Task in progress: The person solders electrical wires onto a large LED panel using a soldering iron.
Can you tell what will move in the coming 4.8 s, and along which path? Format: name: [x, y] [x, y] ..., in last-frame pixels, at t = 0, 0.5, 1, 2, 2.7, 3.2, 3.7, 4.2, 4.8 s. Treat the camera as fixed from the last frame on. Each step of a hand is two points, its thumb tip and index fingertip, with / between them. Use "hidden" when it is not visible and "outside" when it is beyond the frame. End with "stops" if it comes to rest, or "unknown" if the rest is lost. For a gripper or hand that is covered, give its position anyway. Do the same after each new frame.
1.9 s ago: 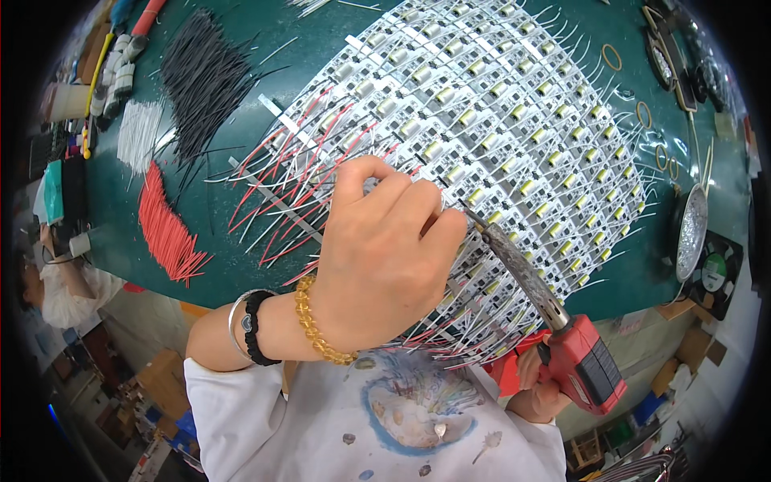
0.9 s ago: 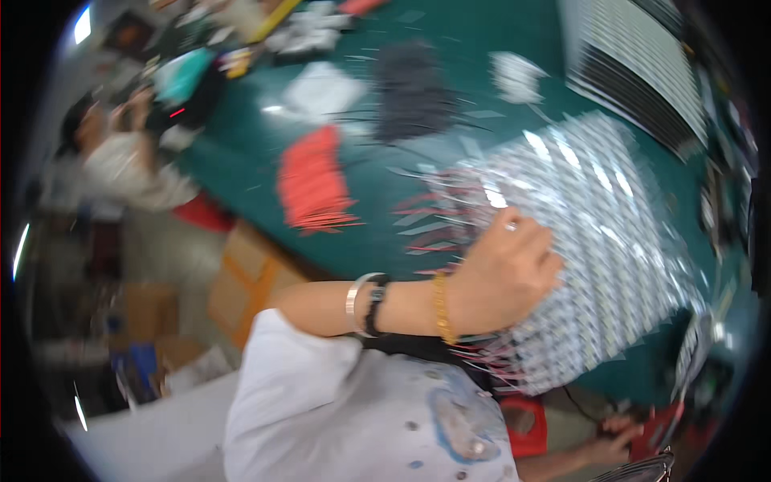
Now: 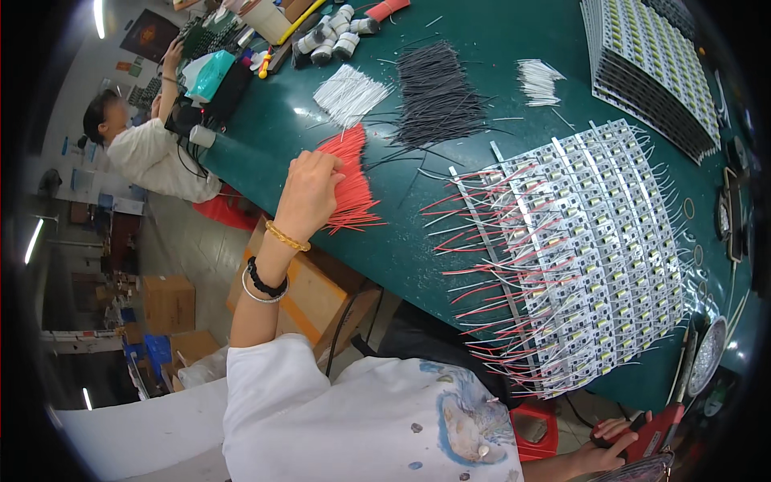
red soldering gun: [663, 419] [654, 431] [611, 438] [593, 444] [604, 449] [583, 454] [593, 453] [609, 450] [574, 462]
small bunch of red wires: [340, 169] [408, 190] [575, 303] [575, 295] [581, 316] [581, 313] [580, 315] [579, 318] [582, 332]
left hand: [338, 175]/[339, 169] [404, 186]/[401, 185] [568, 306]/[561, 304] [564, 302]/[559, 301] [566, 324]/[565, 323] [567, 320]/[564, 321] [568, 320]/[562, 321] [566, 321]/[564, 321] [572, 338]/[568, 341]
right hand: [637, 432]/[649, 411] [614, 459]/[636, 421] [569, 480]/[595, 428] [543, 470]/[561, 441] outside/[588, 440] outside/[539, 478] outside/[580, 441] outside/[593, 434] outside

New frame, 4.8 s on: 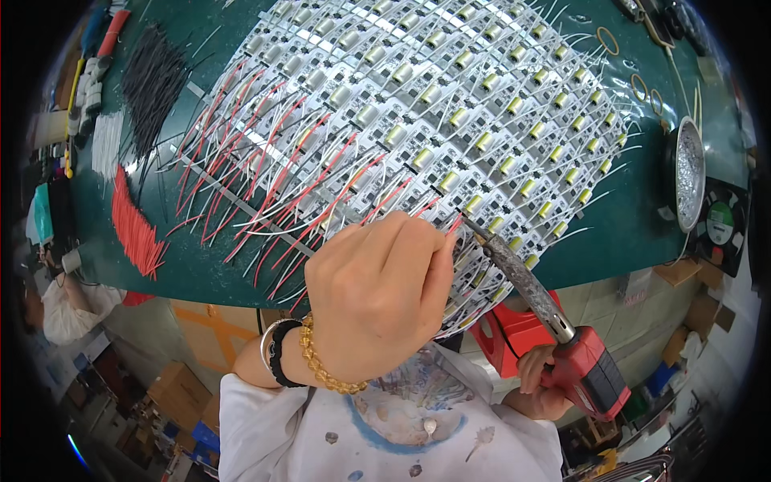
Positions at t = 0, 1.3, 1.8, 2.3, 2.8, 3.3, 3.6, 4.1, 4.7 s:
red soldering gun: [573, 345] [585, 346] [593, 357] [573, 354] [582, 362] [596, 366] [597, 372] [568, 359] [576, 360]
small bunch of red wires: [453, 227] [448, 225] [470, 257] [470, 245] [467, 250] [358, 287] [488, 270] [486, 261] [486, 262]
left hand: [444, 241]/[431, 255] [436, 237]/[422, 252] [453, 273]/[440, 287] [454, 261]/[439, 273] [456, 259]/[439, 270] [371, 311]/[375, 301] [468, 286]/[465, 297] [468, 276]/[465, 289] [469, 276]/[466, 289]
right hand: [529, 400]/[533, 392] [558, 403]/[551, 337] [570, 417]/[566, 352] [531, 399]/[541, 396] [549, 405]/[549, 381] [569, 425]/[561, 361] [565, 425]/[561, 359] [527, 404]/[534, 388] [549, 396]/[546, 397]

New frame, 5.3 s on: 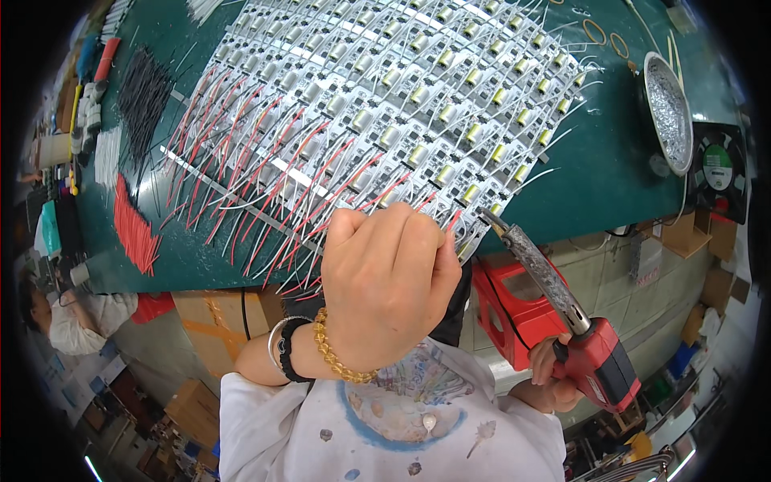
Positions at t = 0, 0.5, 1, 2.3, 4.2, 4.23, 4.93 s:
red soldering gun: [588, 337] [587, 344] [578, 333] [599, 350] [588, 347] [591, 346] [555, 162]
small bunch of red wires: [452, 223] [445, 222] [446, 224] [472, 245] hidden hidden hidden
left hand: [438, 233]/[432, 251] [433, 236]/[424, 248] [431, 235]/[429, 250] [460, 256]/[454, 257] unknown
right hand: [553, 374]/[550, 376] [540, 375]/[541, 376] [541, 387]/[549, 383] [573, 393]/[571, 352] [547, 391]/[550, 383] [549, 394]/[552, 378] [525, 218]/[572, 193]

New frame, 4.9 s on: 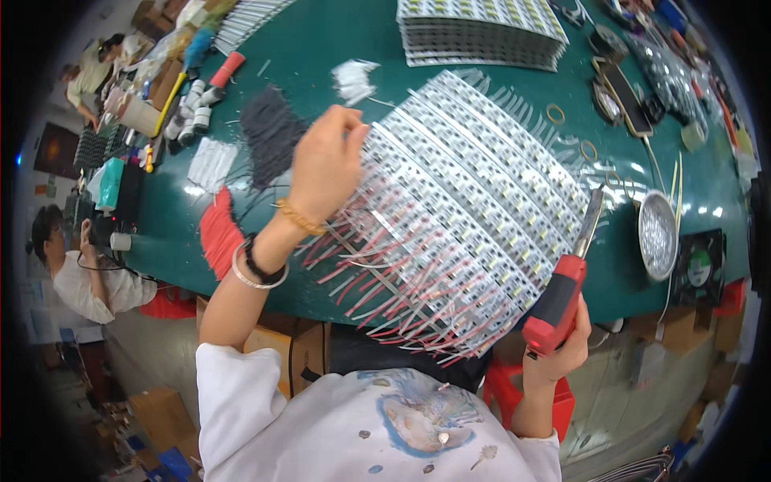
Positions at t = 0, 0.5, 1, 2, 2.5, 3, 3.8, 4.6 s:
red soldering gun: [569, 272] [552, 259] [555, 261] [583, 254] [594, 258] [588, 303] [553, 310] [646, 326]
long thin metal strip: [467, 205] [469, 186] [468, 184] [470, 200] [472, 201] [467, 215] [449, 235] [431, 218]
left hand: [363, 127]/[355, 126] [379, 127]/[372, 128] [372, 122]/[373, 122] [370, 118]/[371, 121] [375, 117]/[375, 121] [372, 118]/[371, 122] [374, 172]/[379, 165] [346, 142]/[345, 137]
right hand: [544, 309]/[577, 293] [529, 302]/[567, 280] [530, 300]/[570, 284] [558, 291]/[582, 280] [561, 305]/[589, 290] [536, 324]/[545, 320] [518, 334]/[539, 326] [593, 351]/[621, 319]

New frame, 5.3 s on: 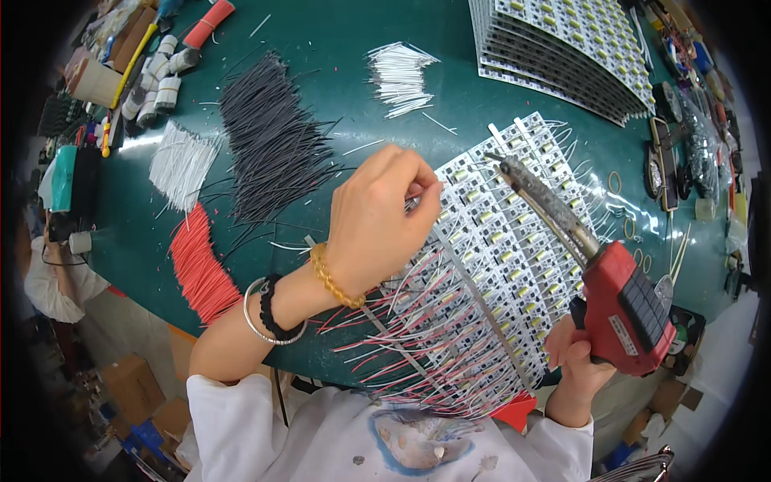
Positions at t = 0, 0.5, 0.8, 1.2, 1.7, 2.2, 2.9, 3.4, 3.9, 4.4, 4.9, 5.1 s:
red soldering gun: [605, 263] [574, 271] [565, 280] [572, 269] [580, 259] [613, 250] [597, 252] [594, 264] [578, 287] stops
small bunch of red wires: hidden hidden hidden hidden hidden hidden [191, 232] [427, 239] [431, 218] stops
left hand: [434, 186]/[422, 185] [425, 195]/[429, 192] [427, 194]/[431, 190] [427, 194]/[431, 190] [436, 189]/[436, 189] [430, 187]/[419, 180] [195, 240]/[191, 239] [411, 244]/[404, 237] [439, 213]/[422, 218] stops
right hand: [565, 339]/[593, 289] [564, 349]/[555, 306] [542, 351]/[548, 307] [557, 348]/[552, 293] [564, 334]/[565, 285] [597, 319]/[588, 275] [580, 324]/[577, 278] [577, 340]/[577, 288] [573, 364]/[562, 310] [565, 364]/[559, 319] stops

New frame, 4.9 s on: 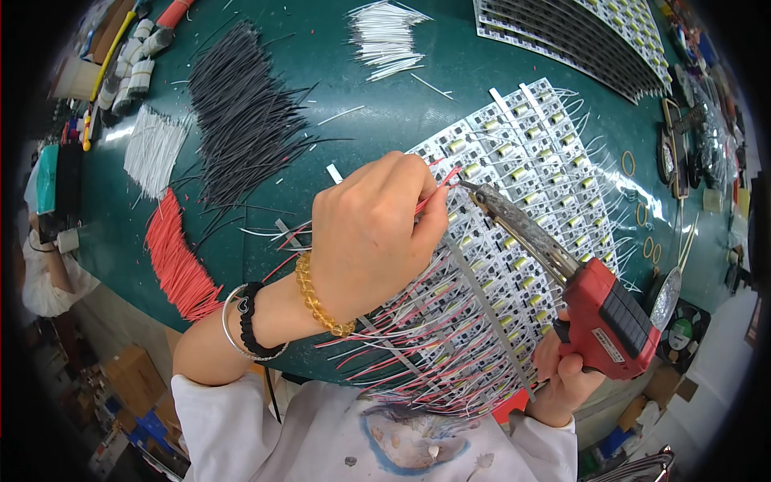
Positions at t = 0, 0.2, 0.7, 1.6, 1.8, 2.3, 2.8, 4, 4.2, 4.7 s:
red soldering gun: [584, 281] [583, 280] [642, 323] [648, 348] [608, 309] [590, 302] [591, 307] [598, 337] [587, 332] [576, 332]
small bunch of red wires: [430, 196] [430, 195] [430, 196] [447, 204] [443, 218] [443, 216] [444, 217] [458, 246] stops
left hand: [435, 192]/[416, 202] [433, 187]/[417, 198] [441, 194]/[424, 200] [452, 206]/[435, 205] [450, 213]/[432, 216] [450, 216]/[433, 220] [450, 215]/[434, 222] [454, 244]/[450, 249] [454, 239]/[446, 248] [457, 236]/[444, 247]
right hand: [571, 366]/[567, 306] [573, 364]/[568, 305] [612, 399]/[603, 330] [603, 418]/[624, 347] [594, 398]/[597, 324] [585, 383]/[574, 331] [571, 386]/[579, 325] [585, 408]/[583, 340] [578, 404]/[576, 349] [529, 392]/[560, 349]

